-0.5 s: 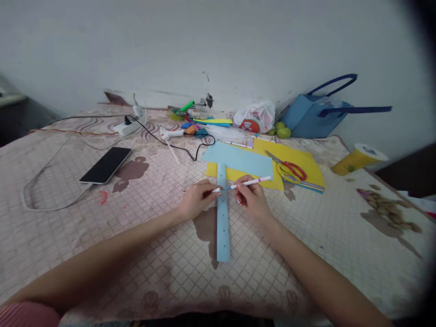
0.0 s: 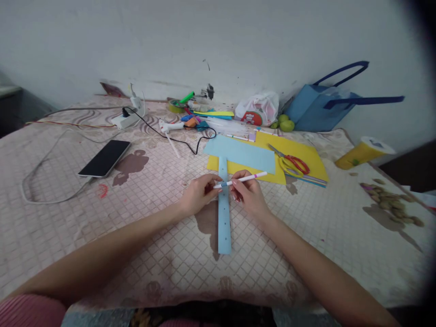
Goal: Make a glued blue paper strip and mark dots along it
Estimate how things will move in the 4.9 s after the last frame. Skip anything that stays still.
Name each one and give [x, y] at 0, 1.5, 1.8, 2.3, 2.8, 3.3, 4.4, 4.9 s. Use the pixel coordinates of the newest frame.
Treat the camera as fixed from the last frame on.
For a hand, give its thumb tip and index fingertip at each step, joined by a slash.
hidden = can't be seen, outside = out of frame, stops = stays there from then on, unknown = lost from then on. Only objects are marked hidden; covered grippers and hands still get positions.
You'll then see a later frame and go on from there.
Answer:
light blue dotted paper strip: [224, 203] [224, 203] [224, 203] [229, 202] [225, 205] [224, 204] [216, 195] [220, 193]
white and pink marker pen: [247, 178] [258, 137] [263, 140] stops
left hand: [221, 190]/[221, 183] [208, 183]/[209, 180] [219, 183]/[217, 172] [236, 196]/[228, 174] [233, 190]/[236, 190] [229, 187]/[237, 191] [226, 187]/[225, 193] [228, 184]/[230, 189]
right hand: [233, 179]/[234, 181] [260, 141]/[257, 135] [233, 177]/[233, 170] [233, 179]/[229, 169] [235, 175]/[234, 171] [235, 179]/[236, 175] [233, 180]/[236, 176] [236, 177]/[240, 177]

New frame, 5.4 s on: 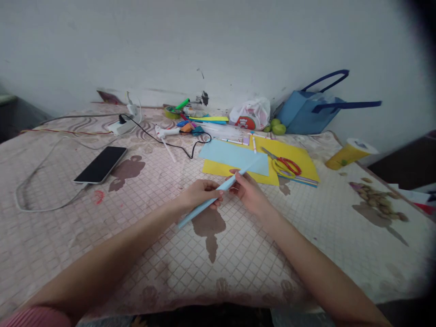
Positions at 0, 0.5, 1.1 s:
light blue dotted paper strip: [221, 190] [219, 197] [215, 201]
right hand: [237, 174]/[233, 173] [236, 180]/[228, 175] [249, 168]/[233, 169]

